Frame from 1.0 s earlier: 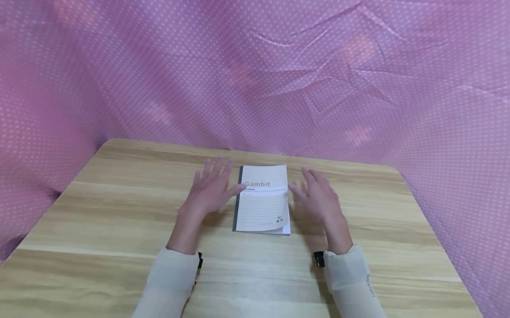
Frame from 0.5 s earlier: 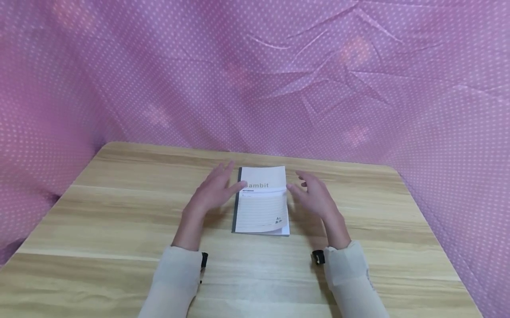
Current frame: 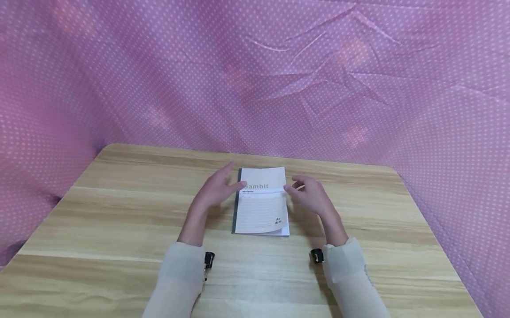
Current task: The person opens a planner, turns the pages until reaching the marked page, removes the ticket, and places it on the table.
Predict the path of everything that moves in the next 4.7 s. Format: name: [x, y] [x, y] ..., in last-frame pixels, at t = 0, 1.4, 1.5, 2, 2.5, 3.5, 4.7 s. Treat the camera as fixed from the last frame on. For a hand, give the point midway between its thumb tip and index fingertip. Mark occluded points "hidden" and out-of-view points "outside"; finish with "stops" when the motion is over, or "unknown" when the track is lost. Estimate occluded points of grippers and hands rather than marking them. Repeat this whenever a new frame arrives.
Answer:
left hand: [236, 170] [238, 178] [239, 179] [240, 179] [240, 179] [246, 172] [250, 175]
right hand: [285, 182] [280, 185] [280, 185] [279, 184] [275, 180] [258, 178] [248, 181]

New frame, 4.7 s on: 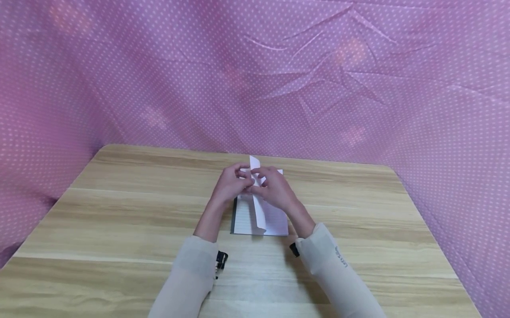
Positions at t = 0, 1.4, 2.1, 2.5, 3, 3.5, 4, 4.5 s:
white Gambit notebook: [258, 201] [256, 200] [245, 198] [241, 197] [237, 197] stops
left hand: [249, 174] [229, 169] [209, 167] [200, 165] [194, 167] [190, 171] stops
right hand: [246, 180] [258, 172] [265, 168] [267, 166] [268, 170] [269, 175] stops

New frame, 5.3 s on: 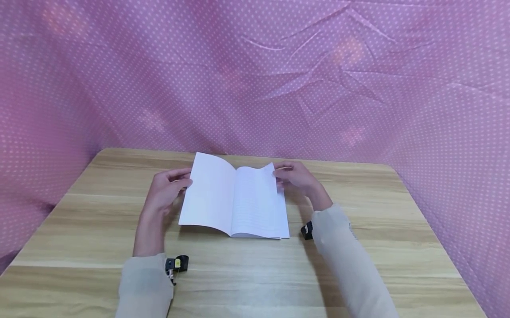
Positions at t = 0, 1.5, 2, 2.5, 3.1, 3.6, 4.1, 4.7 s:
right hand: [270, 171] [259, 168] [251, 166] [244, 165] [234, 165] [223, 168] [216, 168] [208, 164]

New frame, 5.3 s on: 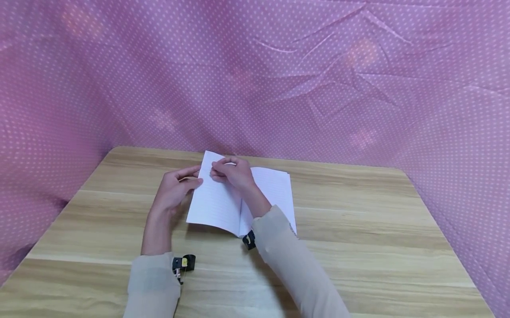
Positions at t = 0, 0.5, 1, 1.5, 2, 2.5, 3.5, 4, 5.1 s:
right hand: [211, 164] [231, 166] [249, 166] [267, 164] [273, 165] [278, 169] [281, 172] [279, 168] [271, 159]

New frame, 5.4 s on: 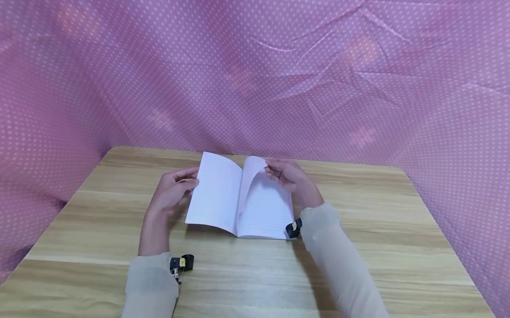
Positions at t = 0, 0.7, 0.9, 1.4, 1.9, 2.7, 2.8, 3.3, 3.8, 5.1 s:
right hand: [263, 163] [254, 160] [251, 158] [243, 156] [232, 158] [223, 158] [221, 157] [214, 154] [215, 154] [245, 165]

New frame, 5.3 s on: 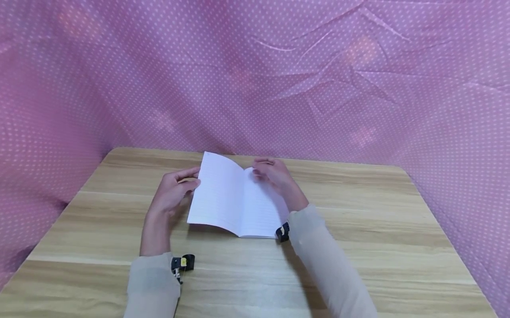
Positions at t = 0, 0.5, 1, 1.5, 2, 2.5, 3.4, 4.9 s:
right hand: [251, 163] [264, 163] [269, 168] [274, 174] [276, 175] [280, 175] [277, 171] [271, 160]

